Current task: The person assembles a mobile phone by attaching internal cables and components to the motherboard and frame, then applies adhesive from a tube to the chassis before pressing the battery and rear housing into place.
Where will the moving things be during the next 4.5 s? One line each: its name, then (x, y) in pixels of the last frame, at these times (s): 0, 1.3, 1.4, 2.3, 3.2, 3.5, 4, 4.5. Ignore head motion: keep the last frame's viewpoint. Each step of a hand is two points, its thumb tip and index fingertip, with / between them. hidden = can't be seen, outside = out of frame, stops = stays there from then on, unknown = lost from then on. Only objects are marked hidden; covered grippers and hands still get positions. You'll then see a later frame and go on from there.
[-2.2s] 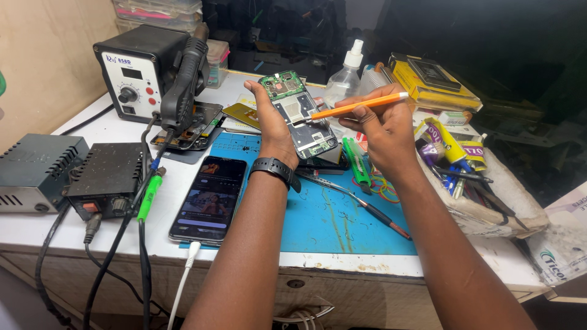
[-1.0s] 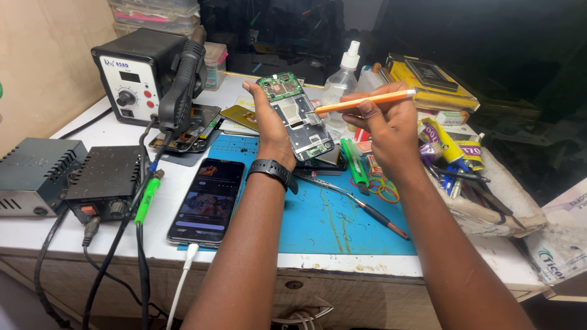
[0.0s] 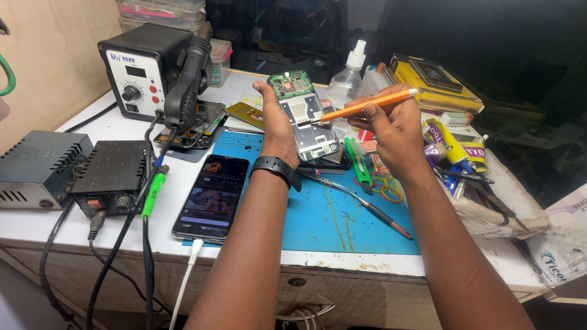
opened phone chassis with green motherboard: (305, 115) (307, 118) (307, 118) (330, 107) (337, 107) (337, 108) (337, 110) (324, 110)
orange utility knife: (368, 105) (376, 103) (376, 103) (361, 116) (362, 116) (363, 118) (357, 116) (363, 108)
left hand: (259, 84)/(306, 85) (263, 86)/(317, 90) (264, 86)/(317, 90) (315, 77)/(319, 77) (332, 83)/(336, 81) (344, 89)/(341, 74) (321, 79)/(338, 86) (302, 71)/(340, 106)
right hand: (370, 101)/(377, 97) (382, 98)/(386, 92) (381, 98)/(385, 92) (341, 129)/(339, 124) (344, 132)/(343, 123) (344, 134)/(345, 124) (342, 132)/(341, 134) (346, 124)/(344, 129)

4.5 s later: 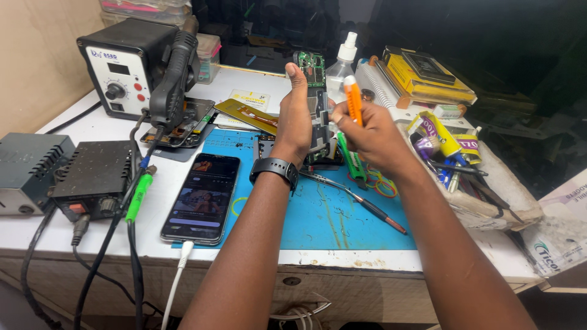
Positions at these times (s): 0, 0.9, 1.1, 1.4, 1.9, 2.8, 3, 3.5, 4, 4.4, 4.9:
opened phone chassis with green motherboard: (315, 105) (301, 106) (300, 105) (293, 103) (292, 104) (299, 103) (302, 103) (314, 110) (313, 111) (297, 105) (313, 126)
orange utility knife: (354, 103) (384, 94) (391, 90) (386, 97) (375, 85) (364, 165) stops
left hand: (290, 65)/(331, 100) (255, 71)/(310, 72) (253, 70)/(309, 70) (241, 74)/(297, 73) (239, 74)/(296, 73) (242, 66)/(302, 65) (251, 63)/(310, 63) (293, 66)/(323, 86) (284, 64)/(327, 98) (248, 73)/(298, 72) (224, 77)/(239, 104)
right hand: (337, 119)/(336, 124) (347, 112)/(354, 93) (353, 99)/(370, 97) (388, 85)/(375, 74) (372, 84)/(357, 102) (362, 113)/(361, 97) (350, 99)/(345, 95) (336, 106)/(339, 109) (331, 115)/(332, 110) (321, 124)/(319, 118) (328, 133)/(334, 128)

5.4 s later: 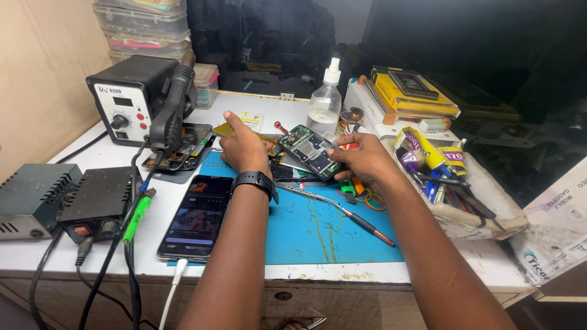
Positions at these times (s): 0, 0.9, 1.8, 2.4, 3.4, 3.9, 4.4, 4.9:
opened phone chassis with green motherboard: (314, 151) (319, 153) (335, 157) (329, 168) stops
yellow-backed display panel with flex cable: (248, 138) (255, 138) (287, 130) (281, 132) (289, 96) (375, 39) (360, 61) (303, 102)
left hand: (223, 111)/(248, 133) (243, 113)/(256, 128) (257, 126)/(256, 111) (240, 148)/(264, 131) (257, 128)/(262, 92) (333, 71)/(325, 79) (276, 64)/(322, 80) (244, 79)/(300, 77)
right hand: (329, 153)/(337, 146) (342, 148)/(344, 145) (331, 156)/(331, 149) (334, 147)/(330, 146) (341, 126)/(344, 125) (316, 138)/(328, 112) (336, 119)/(330, 111) (332, 127)/(328, 127)

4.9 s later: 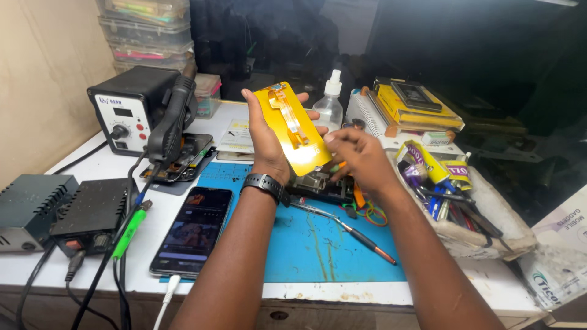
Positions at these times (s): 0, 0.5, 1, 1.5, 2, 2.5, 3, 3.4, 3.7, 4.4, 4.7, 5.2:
yellow-backed display panel with flex cable: (292, 128) (315, 147) (320, 160) (323, 171) (315, 171) stops
left hand: (239, 95)/(297, 91) (284, 91)/(343, 115) (304, 100)/(354, 130) (332, 116)/(354, 145) (322, 116)/(338, 131) (318, 118)/(331, 128) stops
right hand: (329, 142)/(325, 142) (347, 131)/(353, 113) (350, 123)/(351, 106) (356, 118)/(348, 119) (346, 127)/(344, 119) (339, 121)/(339, 115) (337, 128)/(331, 121) (339, 124)/(332, 116) (340, 128)/(330, 116) (343, 122)/(332, 115) stops

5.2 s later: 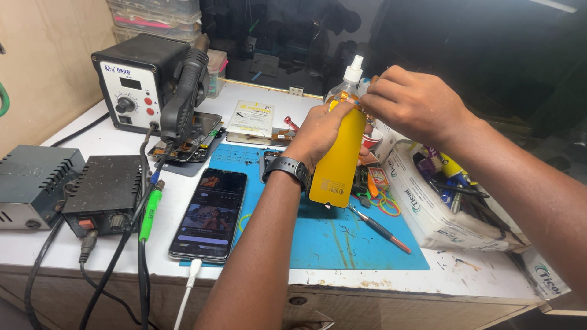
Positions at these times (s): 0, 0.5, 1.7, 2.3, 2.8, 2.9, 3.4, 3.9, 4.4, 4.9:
yellow-backed display panel with flex cable: (338, 155) (339, 151) (340, 151) (338, 151) (338, 150) (338, 151) (338, 150) (337, 151) (337, 150) (324, 131)
left hand: (350, 100)/(358, 114) (345, 95)/(358, 109) (346, 94)/(359, 108) (347, 96)/(360, 112) (347, 95)/(361, 113) (347, 96)/(358, 114) (352, 100)/(359, 101) (353, 104)/(360, 111) (355, 105)/(361, 110) (307, 77)/(325, 78)
right hand: (371, 108)/(366, 98) (364, 100)/(374, 91) (359, 101)/(364, 97) (359, 104)/(367, 102) (359, 106)/(364, 104) (358, 107)/(365, 104) (354, 102)/(357, 96) (353, 99)/(355, 92) (354, 99)/(357, 92) (365, 145)/(365, 140)

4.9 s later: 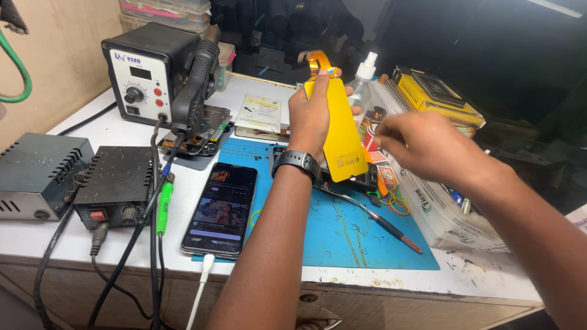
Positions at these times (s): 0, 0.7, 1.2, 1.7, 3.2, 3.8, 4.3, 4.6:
orange utility knife: (381, 183) (381, 183) (381, 183) (392, 118) (398, 89) (405, 85) (376, 96) (374, 100)
left hand: (324, 73)/(340, 74) (317, 75)/(334, 74) (321, 76)/(339, 74) (322, 76)/(338, 74) (329, 78)/(345, 79) (335, 81)/(351, 82) (332, 79)/(346, 80) (334, 80)/(347, 85)
right hand: (380, 143)/(380, 138) (390, 161)/(386, 154) (358, 155)/(378, 147) (385, 101)/(389, 100) (419, 97)/(403, 98) (397, 103)/(383, 97) (382, 112)/(371, 116) (379, 115)/(370, 119)

